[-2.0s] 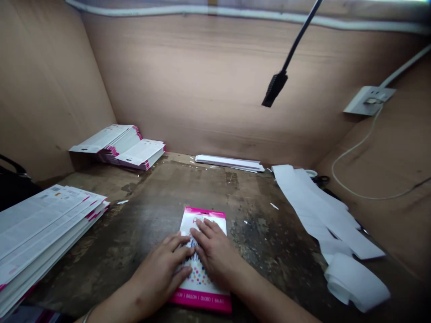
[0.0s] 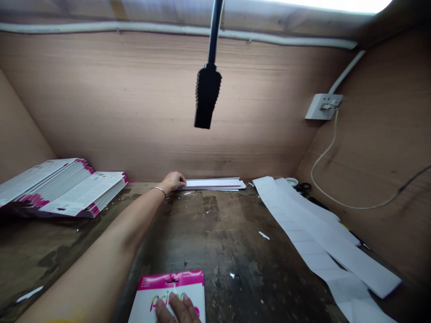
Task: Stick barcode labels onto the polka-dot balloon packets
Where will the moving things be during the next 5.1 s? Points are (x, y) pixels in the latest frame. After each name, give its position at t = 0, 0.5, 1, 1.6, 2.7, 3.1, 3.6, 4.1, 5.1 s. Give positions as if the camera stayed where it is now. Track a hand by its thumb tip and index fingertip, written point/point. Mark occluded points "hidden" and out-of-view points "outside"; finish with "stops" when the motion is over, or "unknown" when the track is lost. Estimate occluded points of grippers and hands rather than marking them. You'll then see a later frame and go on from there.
stack of polka-dot balloon packets: (168, 307) (168, 307) (168, 307) (168, 307) outside outside outside outside outside
white paper strip: (210, 182) (211, 182) (215, 185) hidden outside outside outside hidden outside
left hand: (186, 184)/(185, 182) (187, 183)/(186, 181) (186, 190)/(185, 191) outside outside/(142, 322) outside/(135, 315) outside/(124, 314) outside outside

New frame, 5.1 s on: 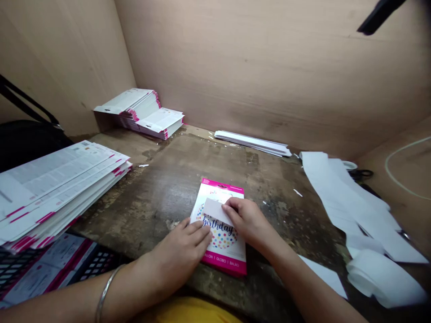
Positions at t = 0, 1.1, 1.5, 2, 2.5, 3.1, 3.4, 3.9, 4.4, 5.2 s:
stack of polka-dot balloon packets: (218, 224) (215, 224) (214, 222) (215, 220) (225, 236) (226, 239) (230, 244) (230, 252) (229, 261) (238, 271)
white paper strip: (296, 260) (273, 238) (270, 234) (274, 233) (252, 243) (243, 244) (242, 248) (241, 255) (238, 271) (247, 290)
left hand: (203, 248)/(214, 239) (198, 244)/(208, 237) (197, 208)/(196, 196) (224, 208)/(216, 200) (224, 218)/(213, 197) (227, 222)/(215, 201) (226, 223)/(219, 202) (223, 231)/(218, 207) (218, 247)/(216, 220) (222, 264)/(223, 232)
right hand: (225, 205)/(227, 215) (221, 220)/(217, 206) (222, 233)/(214, 219) (229, 229)/(224, 214) (251, 198)/(247, 192) (260, 185)/(246, 196) (240, 185)/(246, 179) (237, 184)/(239, 174) (243, 213)/(235, 204) (233, 225)/(242, 231)

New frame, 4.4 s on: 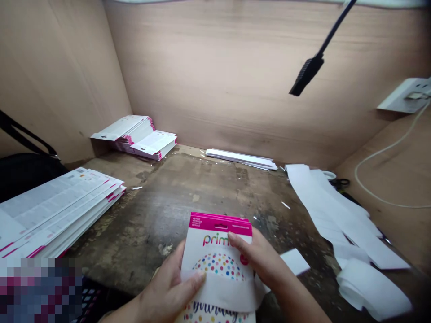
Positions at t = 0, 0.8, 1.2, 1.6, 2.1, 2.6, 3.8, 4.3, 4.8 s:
stack of polka-dot balloon packets: (219, 283) (228, 293) (210, 292) (210, 290) (213, 269) (214, 268) (214, 251) (214, 255) (212, 251)
white paper strip: (228, 293) (236, 312) (234, 294) (231, 286) (248, 246) (220, 262) (211, 240) (214, 243) (206, 241)
left hand: (207, 268)/(207, 240) (212, 286)/(214, 252) (204, 271)/(208, 254) (203, 270)/(205, 257) (213, 246)/(207, 228) (208, 250)/(207, 234) (187, 226)/(190, 230) (196, 240)/(197, 248) (198, 236)/(199, 237)
right hand: (230, 232)/(225, 222) (221, 245)/(231, 250) (245, 242)/(242, 217) (259, 272)/(262, 278) (209, 290)/(210, 251) (237, 258)/(231, 242) (226, 245)/(226, 239) (228, 247)/(227, 243) (198, 273)/(202, 241)

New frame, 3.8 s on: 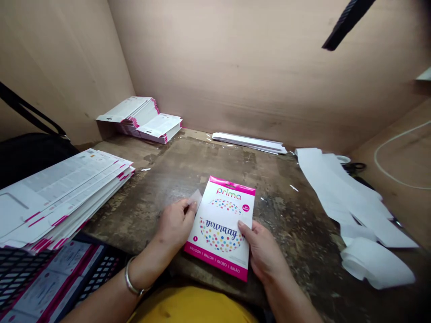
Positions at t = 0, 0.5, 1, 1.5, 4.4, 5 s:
white paper strip: (219, 217) (221, 220) (212, 218) (227, 223) (220, 221) (220, 221)
left hand: (196, 204)/(198, 208) (205, 217)/(205, 224) (206, 212)/(207, 214) (207, 216)/(208, 215) (209, 236)/(214, 224) (204, 237)/(211, 227)
right hand: (235, 220)/(234, 216) (236, 223)/(234, 220) (208, 244)/(210, 218) (211, 256)/(206, 222) unknown

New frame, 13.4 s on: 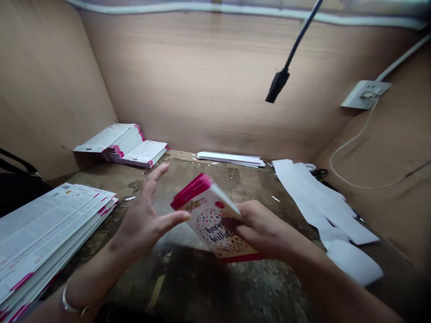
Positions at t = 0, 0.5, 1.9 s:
stack of polka-dot balloon packets: (217, 224) (215, 235) (202, 227)
left hand: (192, 210)/(182, 176) (199, 245)/(204, 233) (218, 159)/(218, 156)
right hand: (222, 222)/(219, 229) (218, 246)/(212, 233) unknown

